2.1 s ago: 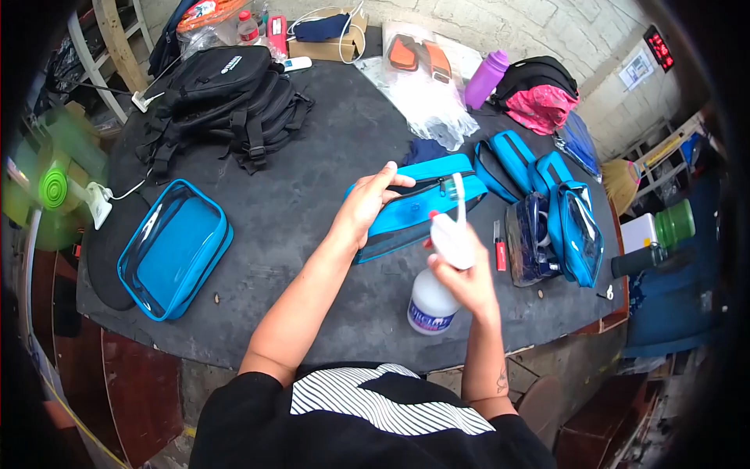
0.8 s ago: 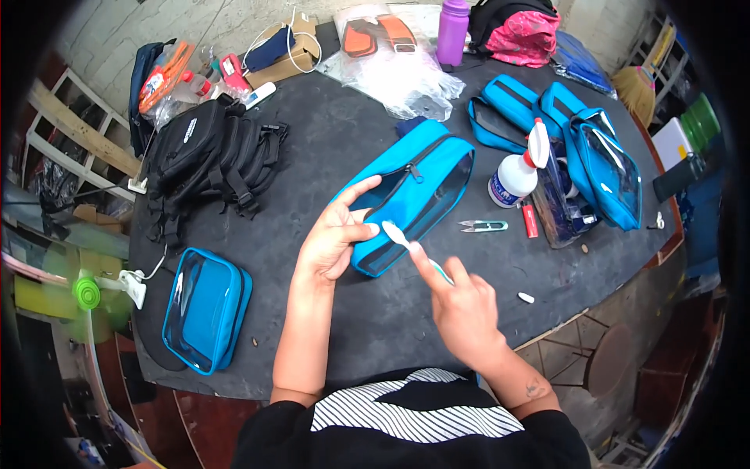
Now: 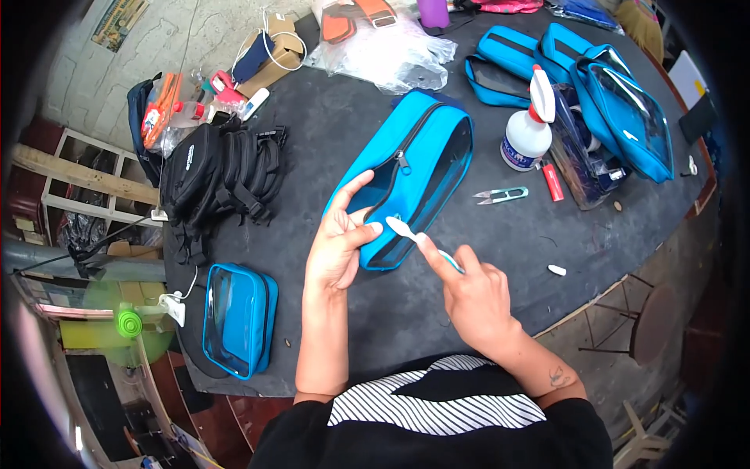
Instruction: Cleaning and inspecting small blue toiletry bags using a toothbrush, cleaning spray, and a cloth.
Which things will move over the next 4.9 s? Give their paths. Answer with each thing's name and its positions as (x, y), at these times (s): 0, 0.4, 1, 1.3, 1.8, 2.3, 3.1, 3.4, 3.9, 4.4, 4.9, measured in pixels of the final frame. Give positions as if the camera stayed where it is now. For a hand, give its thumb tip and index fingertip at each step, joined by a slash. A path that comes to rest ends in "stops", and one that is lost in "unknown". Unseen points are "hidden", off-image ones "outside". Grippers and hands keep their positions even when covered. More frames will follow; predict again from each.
blue toiletry bag with clear window: (410, 176) (407, 172) (407, 175) (407, 177) (406, 179) (396, 196) (394, 230) (391, 237) (393, 227) (386, 227) (380, 227)
white and green toothbrush: (427, 246) (414, 224) (421, 236) (420, 234) (505, 193) (416, 137) (444, 175) (448, 213) (463, 199) (462, 207) (452, 226)
left hand: (384, 229)/(371, 174) (383, 221)/(368, 167) (385, 224)/(369, 172) (384, 227)/(371, 176) (381, 205)/(372, 169) (351, 200)/(381, 184) (414, 241)/(436, 237) (411, 247)/(435, 243) (428, 248)/(450, 246) (427, 239)/(444, 244) (428, 248)/(443, 246)
right hand: (448, 273)/(418, 233) (443, 261)/(414, 222) (449, 265)/(423, 228) (444, 257)/(415, 221) (519, 206)/(514, 193) (409, 184)/(392, 149) (441, 229)/(453, 173) (450, 264)/(457, 209) (463, 250)/(475, 196) (460, 244)/(471, 191) (457, 265)/(458, 211)

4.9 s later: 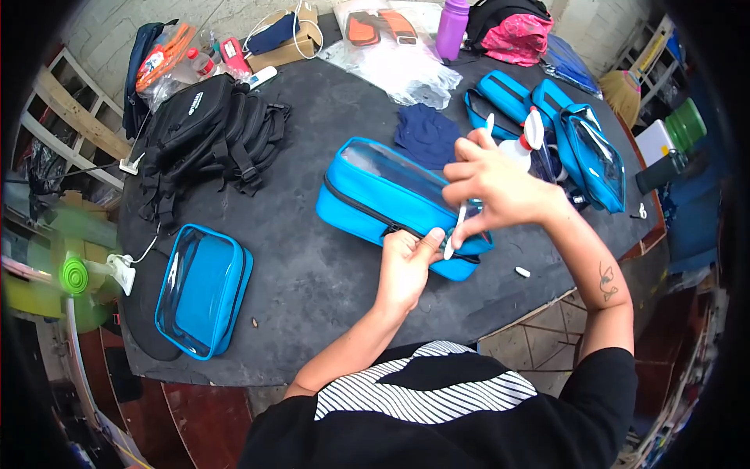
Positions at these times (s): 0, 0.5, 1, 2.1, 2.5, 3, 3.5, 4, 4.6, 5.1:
blue toiletry bag with clear window: (396, 204) (397, 197) (398, 209) (404, 210) (401, 210) (396, 202) (388, 197) (386, 192) (376, 189) (391, 200)
white and green toothbrush: (464, 209) (467, 181) (463, 186) (451, 200) (442, 204) (536, 201) (452, 237) (453, 230) (466, 195) (449, 170)
left hand: (439, 227)/(449, 229) (432, 222)/(442, 224) (427, 223)/(439, 229) (423, 225)/(434, 228) (417, 227)/(428, 228) (399, 215)/(411, 207) (401, 222)/(404, 210) (400, 218)/(403, 204) (385, 213)/(385, 195) (413, 221)/(412, 205)
right hand: (463, 243)/(472, 197) (461, 218)/(473, 174) (457, 225)/(469, 179) (448, 236)/(456, 196) (440, 247)/(448, 204) (540, 209)/(529, 174) (454, 255)/(425, 222) (450, 244)/(425, 213) (491, 204)/(468, 186) (432, 199)/(457, 175)

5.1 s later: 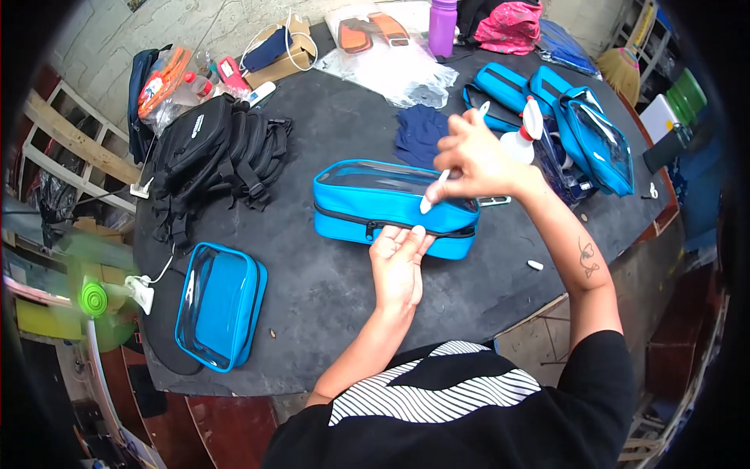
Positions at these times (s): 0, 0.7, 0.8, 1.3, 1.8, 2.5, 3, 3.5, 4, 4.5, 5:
blue toiletry bag with clear window: (394, 208) (400, 213) (399, 210) (394, 211) (393, 203) (371, 166) (369, 162) (367, 163) (387, 162) (360, 174) (368, 180)
white and green toothbrush: (448, 172) (451, 197) (454, 174) (448, 204) (449, 177) (555, 120) (501, 147) (444, 161) (532, 107) (450, 179) (411, 187)
white spray bottle: (521, 141) (521, 141) (521, 141) (521, 141) (521, 141) (514, 152) (491, 224) (460, 243) (507, 146) stops
left hand: (418, 226)/(415, 210) (435, 235)/(440, 223) (432, 232)/(437, 219) (429, 234)/(434, 224) (424, 229)/(427, 218) (394, 179)/(389, 166) (353, 168)/(372, 149) (354, 169)/(374, 149) (392, 149)/(412, 155) (373, 163)/(391, 152) (379, 174)/(397, 165)
right hand: (433, 203)/(457, 176) (449, 218)/(461, 178) (449, 215)/(461, 175) (451, 238)/(456, 197) (443, 218)/(457, 180) (516, 139)/(542, 118) (473, 196)/(469, 170) (430, 210)/(428, 191) (504, 131)/(526, 101) (458, 194)/(454, 157) (417, 219)/(413, 183)

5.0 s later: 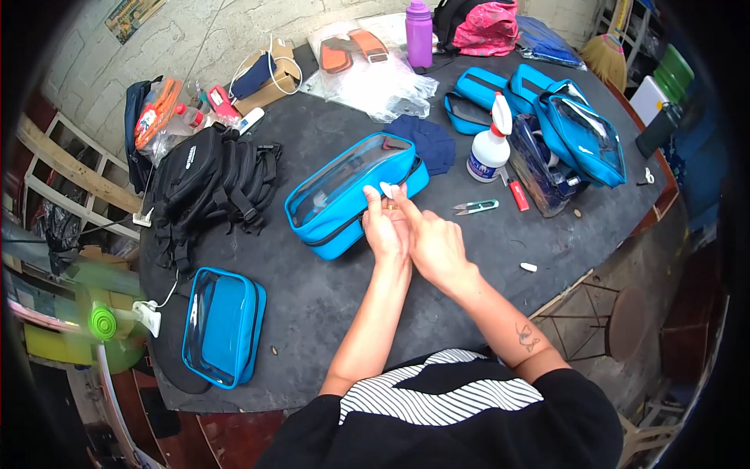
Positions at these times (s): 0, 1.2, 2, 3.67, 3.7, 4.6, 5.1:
blue toiletry bag with clear window: (354, 193) (350, 203) (352, 204) (353, 203) (352, 205) (318, 201) (334, 212)
white and green toothbrush: (396, 197) (390, 213) (420, 163) (389, 183) (386, 185) (395, 182) (374, 210)
left hand: (363, 187)/(382, 176) (357, 205)/(372, 195) (361, 201)/(374, 188) (355, 202)/(372, 194) (356, 201)/(374, 193) (342, 207)/(366, 186) (350, 213)/(376, 195)
right hand: (405, 227)/(398, 192) (411, 244)/(393, 209) (434, 182)/(425, 148) (419, 233)/(387, 193) (419, 228)/(388, 185) (418, 214)/(393, 179) (399, 240)/(369, 203)

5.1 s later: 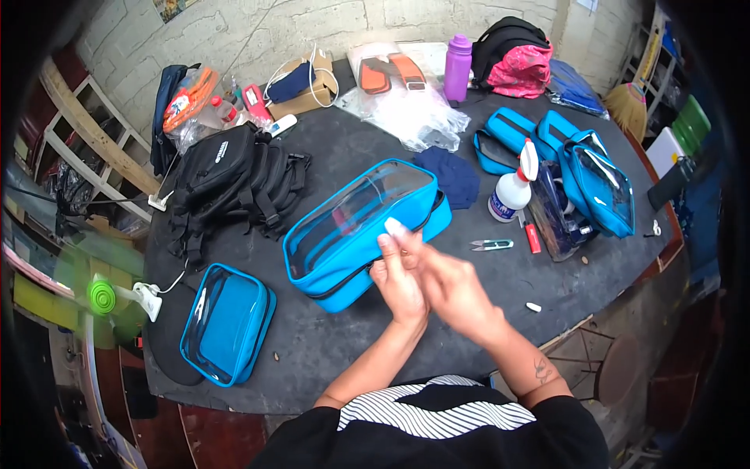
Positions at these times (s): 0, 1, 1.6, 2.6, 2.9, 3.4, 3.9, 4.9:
blue toiletry bag with clear window: (363, 232) (410, 301) (420, 265) (434, 259) (430, 258) (433, 259) (437, 256) (441, 256)
white and green toothbrush: (403, 236) (461, 249) (449, 205) (480, 268) (496, 250) (479, 274) (513, 238) (509, 246)
left hand: (379, 235)/(404, 222) (364, 194)/(413, 257) (391, 221)/(403, 224) (394, 230)/(451, 246) (390, 234)/(444, 246) (396, 234)/(445, 244) (426, 249)/(451, 242) (436, 292)/(458, 252)
right hand: (422, 267)/(402, 229) (503, 238)/(494, 232) (495, 170)/(486, 184) (442, 300)/(471, 276) (449, 276)/(484, 258) (437, 300)/(472, 280) (475, 244)/(505, 241) (467, 268)/(501, 255)

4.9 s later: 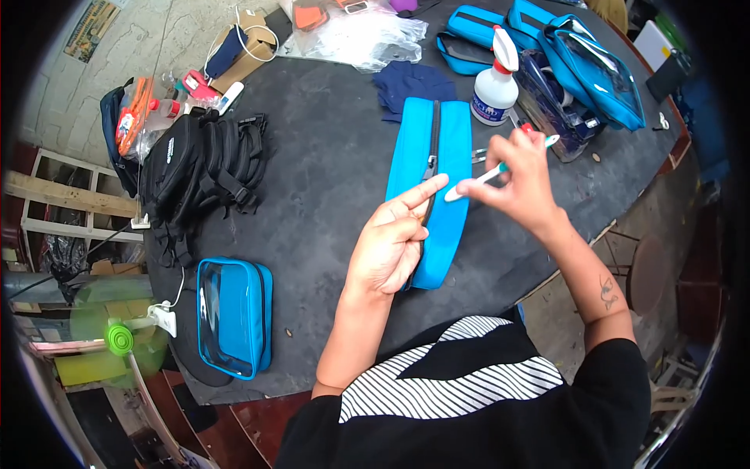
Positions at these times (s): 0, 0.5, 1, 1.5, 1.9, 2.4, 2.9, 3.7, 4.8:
blue toiletry bag with clear window: (429, 188) (432, 192) (357, 153) (320, 131) (289, 141) (289, 141) (325, 127) (374, 106) (364, 144)
white and green toothbrush: (496, 171) (478, 213) (476, 180) (472, 204) stops
navy blue cloth: (412, 84) (412, 84) (412, 84) (414, 90) (464, 160) (709, 266) (606, 257) (362, 146) (494, 75)
left hand: (428, 236)/(445, 180) (429, 240)/(447, 183) (302, 178)/(310, 115) (275, 121)/(255, 92) (444, 151)/(443, 123) (407, 188)/(402, 159) (299, 167)/(276, 159) (308, 102)/(358, 111) (296, 149)/(326, 138)
right hand: (461, 196)/(499, 174) (446, 245)/(484, 217) (466, 170)/(478, 167) (423, 112)/(428, 101) (473, 146)/(481, 131) (679, 241)/(685, 224) (634, 280)/(632, 271) (440, 143)/(397, 120) (508, 67)/(503, 44)

